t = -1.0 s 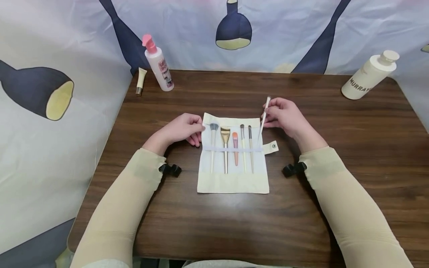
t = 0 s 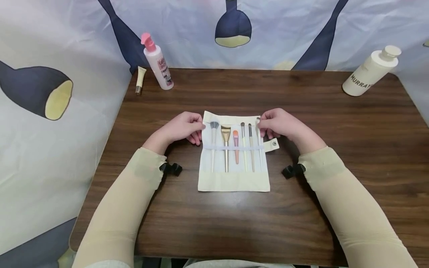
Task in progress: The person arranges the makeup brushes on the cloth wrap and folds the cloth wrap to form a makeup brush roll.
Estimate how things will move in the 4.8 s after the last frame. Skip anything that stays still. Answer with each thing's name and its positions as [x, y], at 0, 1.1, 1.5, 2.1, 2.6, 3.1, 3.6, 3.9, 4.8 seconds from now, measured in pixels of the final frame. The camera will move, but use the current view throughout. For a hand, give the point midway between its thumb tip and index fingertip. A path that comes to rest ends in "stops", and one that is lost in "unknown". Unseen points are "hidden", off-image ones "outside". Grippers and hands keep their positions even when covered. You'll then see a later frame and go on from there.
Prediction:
cream cloth brush wrap: [234, 153] [234, 153] [239, 155] [254, 151] [258, 146] [256, 145] [256, 138] stops
thin white makeup brush: [259, 141] [258, 146] [261, 143] [258, 124] [250, 121] stops
left hand: [198, 128] [203, 118] [202, 120] [205, 150] [209, 167] [215, 169] [212, 147] [211, 140] [241, 160]
right hand: [255, 128] [263, 145] [271, 144] [264, 118] [264, 119] [282, 166] [283, 152] [284, 141] [273, 138]

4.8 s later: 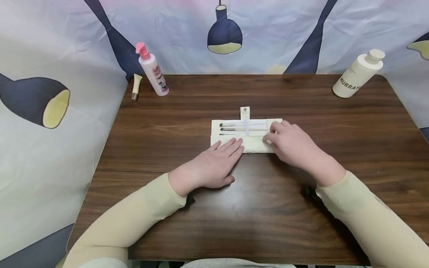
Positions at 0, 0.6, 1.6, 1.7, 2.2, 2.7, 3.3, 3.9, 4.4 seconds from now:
left hand: [234, 162] [230, 160] [213, 132] [211, 126] [226, 136] [230, 139] [230, 148] [231, 153] [230, 153]
right hand: [265, 140] [261, 150] [267, 128] [267, 124] [263, 121] [248, 136] [248, 141] [237, 118] [237, 126]

